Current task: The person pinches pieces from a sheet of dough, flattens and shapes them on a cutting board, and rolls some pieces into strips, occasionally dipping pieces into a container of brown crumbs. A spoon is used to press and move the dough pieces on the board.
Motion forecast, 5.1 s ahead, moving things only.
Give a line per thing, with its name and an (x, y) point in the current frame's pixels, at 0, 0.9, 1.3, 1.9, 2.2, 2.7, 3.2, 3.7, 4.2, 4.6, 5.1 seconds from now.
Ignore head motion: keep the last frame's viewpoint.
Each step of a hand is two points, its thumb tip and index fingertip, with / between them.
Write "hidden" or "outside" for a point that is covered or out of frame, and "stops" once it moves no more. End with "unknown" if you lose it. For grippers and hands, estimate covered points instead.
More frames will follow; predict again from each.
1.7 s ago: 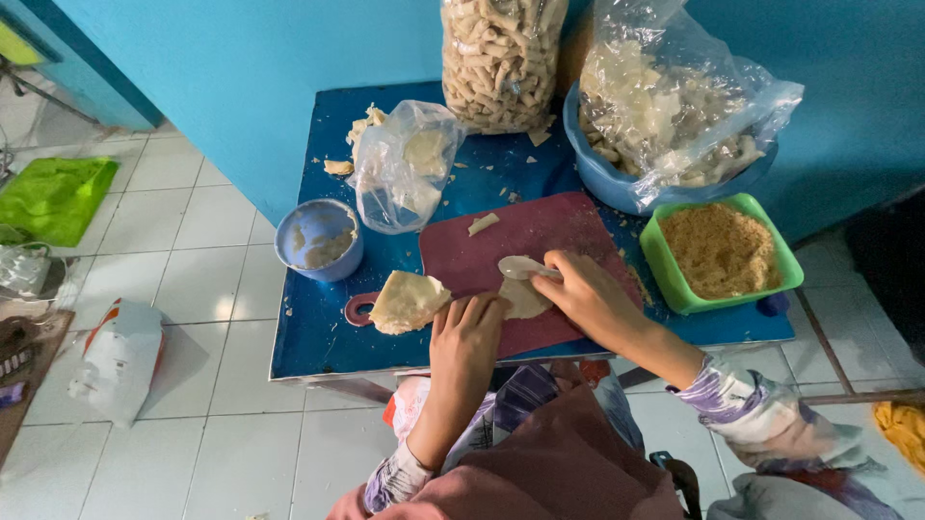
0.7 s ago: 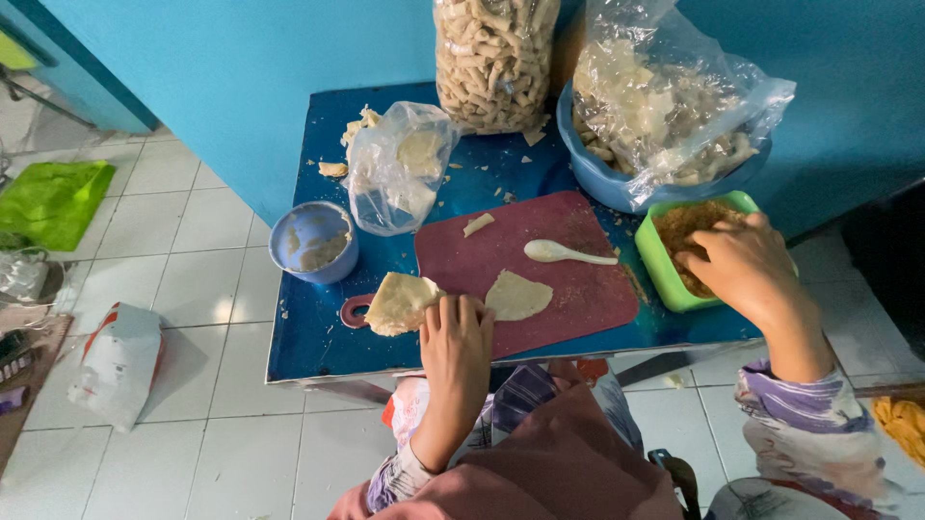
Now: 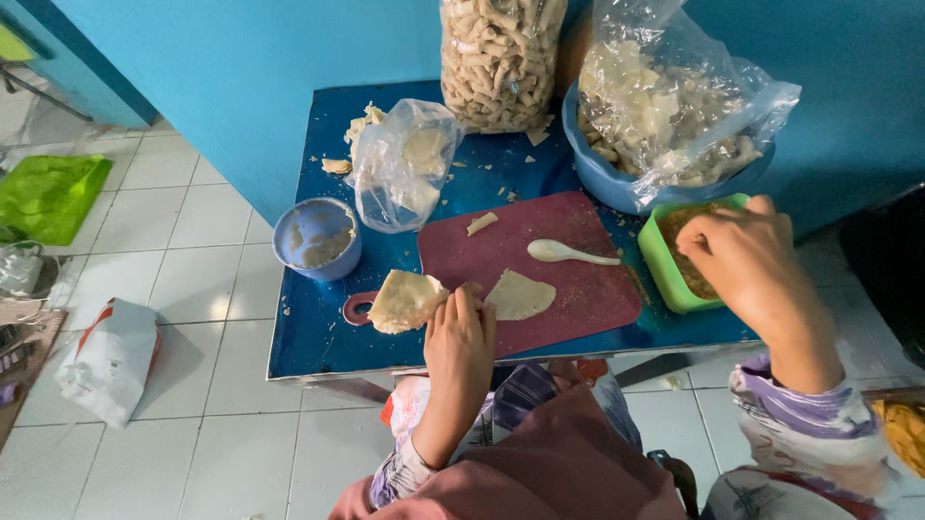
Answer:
thin dough wrapper: (519, 296) (510, 296) (521, 298) (514, 295) (515, 297) (512, 288) (512, 288) (509, 284) (509, 280) (502, 259) (493, 233)
left hand: (488, 305)/(476, 292) (494, 307)/(483, 283) (501, 305)/(492, 282) (510, 307)/(496, 290) (513, 326)/(503, 304) (503, 301)/(497, 297) (503, 314)/(505, 305) (496, 304)/(502, 285) (498, 303)/(501, 280) (492, 292)/(493, 254) (425, 305)/(411, 296)
right hand: (686, 241)/(686, 242) (514, 308)/(508, 296) (544, 291)/(550, 276) (525, 299)/(526, 290) (538, 314)/(521, 301) (523, 302)/(521, 292) (531, 309)/(521, 292) (529, 290)/(519, 277) (534, 309)/(518, 281) (524, 292)/(508, 258) (501, 238)/(490, 212)

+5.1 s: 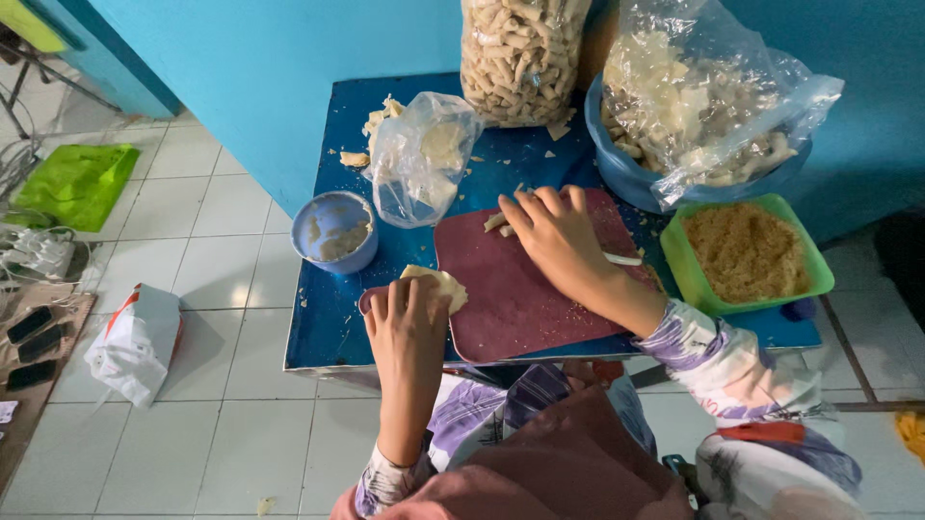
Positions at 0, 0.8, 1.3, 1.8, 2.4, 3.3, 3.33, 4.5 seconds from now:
white plastic spoon: (613, 257) (613, 257) (613, 257) (613, 257) (576, 248) (559, 250) (564, 247) (575, 253)
thin dough wrapper: hidden hidden (430, 290) (407, 244) (539, 291) (541, 296) stops
left hand: (440, 299)/(426, 290) (429, 291)/(425, 293) (423, 294)/(418, 291) (404, 222)/(397, 224) (536, 316)/(541, 304) (524, 340)/(543, 309) (523, 340)/(542, 309) (510, 312)/(502, 309)
right hand: (518, 234)/(507, 208) (482, 299)/(458, 284) (481, 300)/(461, 284) (510, 291)/(489, 272) (590, 266)/(577, 244) (568, 270)/(562, 257) (574, 265)/(569, 253) (722, 259)/(724, 257)

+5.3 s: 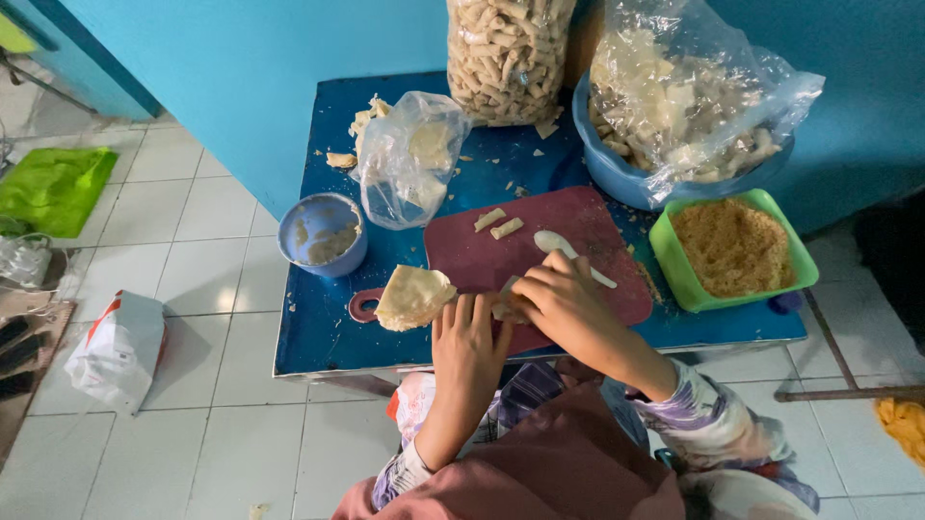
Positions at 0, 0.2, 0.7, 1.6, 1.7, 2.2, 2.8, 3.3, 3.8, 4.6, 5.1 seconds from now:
thin dough wrapper: (509, 300) (510, 300) (515, 299) (517, 297) (517, 296) (516, 292) (513, 291) (515, 284) (515, 284) (501, 251) (522, 244)
left hand: (510, 316)/(496, 301) (514, 317)/(498, 302) (513, 315)/(498, 304) (515, 313)/(505, 299) (515, 315)/(505, 300) (507, 309)/(503, 307) (507, 298)/(505, 293) (511, 305)/(504, 301) (502, 300)/(505, 269) (423, 303)/(422, 289) (435, 295)/(428, 287)
right hand: (518, 308)/(516, 299) (525, 314)/(517, 296) (523, 302)/(526, 288) (529, 300)/(526, 290) (528, 306)/(527, 298) (525, 325)/(520, 305) (526, 302)/(522, 286) (530, 305)/(521, 286) (532, 294)/(524, 274) (509, 257)/(502, 235) (477, 296)/(459, 279)

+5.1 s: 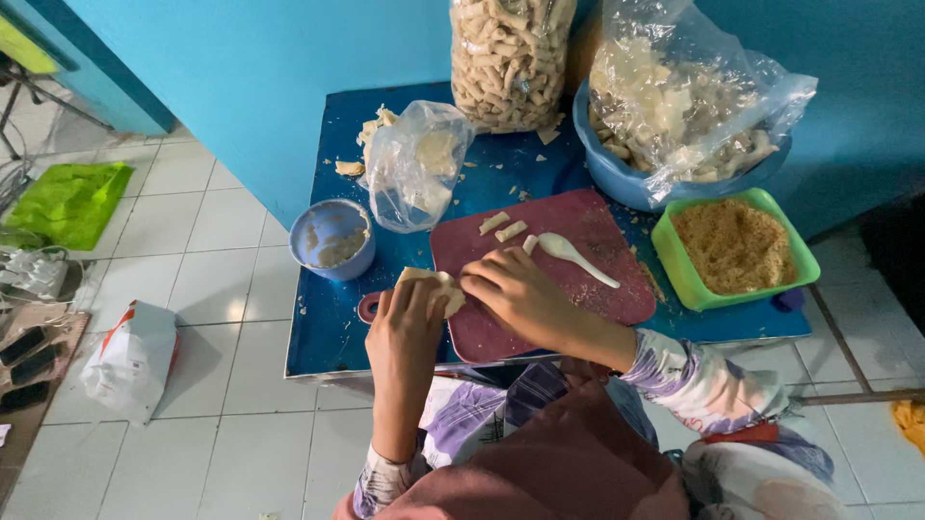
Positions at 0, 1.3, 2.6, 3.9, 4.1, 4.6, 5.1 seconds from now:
thin dough wrapper: hidden (437, 293) (496, 292) (496, 304) (492, 293) (553, 278) (549, 287)
thin dough wrapper: hidden hidden hidden hidden (442, 302) (390, 290) (427, 294)
left hand: (441, 299)/(434, 291) (418, 284)/(412, 284) (465, 306)/(450, 285) (472, 314)/(473, 311) (434, 304)/(445, 300) (397, 290)/(388, 284) (394, 293)/(399, 291)
right hand: (483, 300)/(465, 283) (476, 301)/(454, 282) (514, 306)/(518, 296) (532, 285)/(520, 279) (555, 258)/(535, 249) (527, 312)/(523, 289) (582, 273)/(582, 244)

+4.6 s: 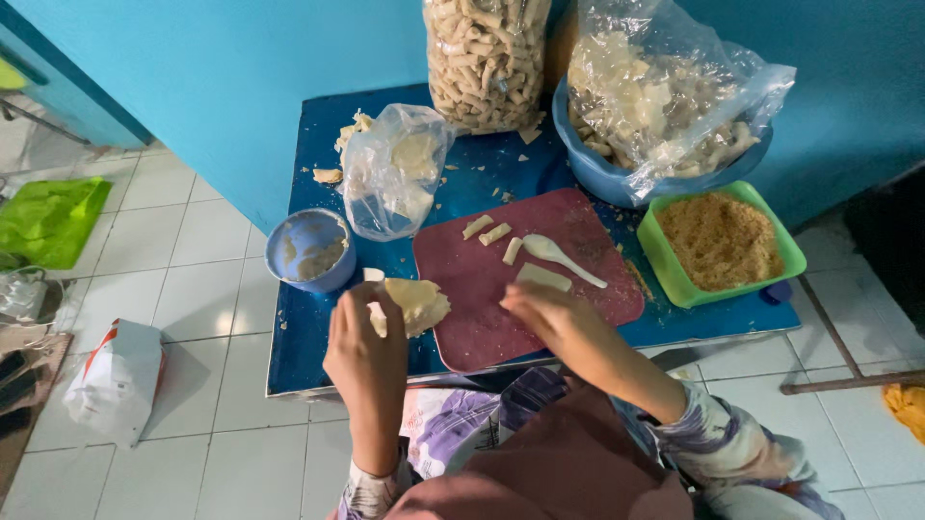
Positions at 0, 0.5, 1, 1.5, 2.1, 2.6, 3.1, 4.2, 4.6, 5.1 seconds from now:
white plastic spoon: (555, 256) (555, 255) (565, 257) (559, 263) (531, 283) (537, 283) (537, 282) (570, 273) stops
thin dough wrapper: (542, 279) (538, 289) (538, 289) (538, 289) (525, 314) stops
thin dough wrapper: (376, 299) (414, 301) (441, 293) (405, 300) stops
left hand: (382, 298)/(373, 293) (380, 301)/(386, 299) (414, 290)/(410, 277) (506, 328)/(514, 300) (494, 347)/(507, 315) (497, 346)/(509, 315) (497, 348)/(508, 314) (488, 329)/(478, 320) (493, 324)/(484, 323) (492, 325)/(476, 314)
right hand: (517, 314)/(512, 292) (571, 272)/(569, 243) (580, 270)/(580, 258) (582, 275)/(567, 263) (559, 305)/(529, 284) (563, 305)/(536, 284) (566, 306)/(542, 284) (722, 275)/(742, 265) (708, 259)/(712, 259) (647, 255)/(649, 258)

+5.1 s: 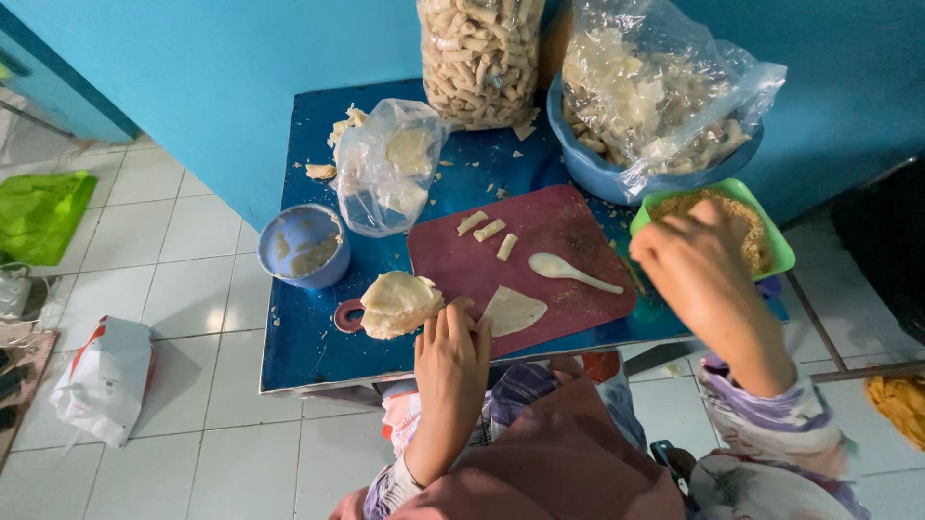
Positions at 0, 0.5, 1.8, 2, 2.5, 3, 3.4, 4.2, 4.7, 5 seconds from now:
thin dough wrapper: (513, 311) (500, 313) (515, 310) (514, 309) (509, 308) (509, 305) (508, 300) (507, 298) stops
left hand: (486, 321)/(470, 309) (502, 334)/(473, 308) (506, 323)/(499, 309) (504, 326)/(497, 311) (507, 325)/(499, 308) (504, 328)/(499, 322) (509, 319)/(503, 310) (503, 323)/(501, 314) (497, 300)/(494, 283) (500, 308)/(495, 283)
right hand: (639, 251)/(642, 254) (509, 329)/(502, 314) (536, 309)/(545, 299) (530, 307)/(540, 295) (528, 323)/(519, 310) (526, 339)/(521, 315) (521, 314)/(519, 307) (528, 319)/(523, 301) (528, 303)/(518, 285) (523, 315)/(508, 289)

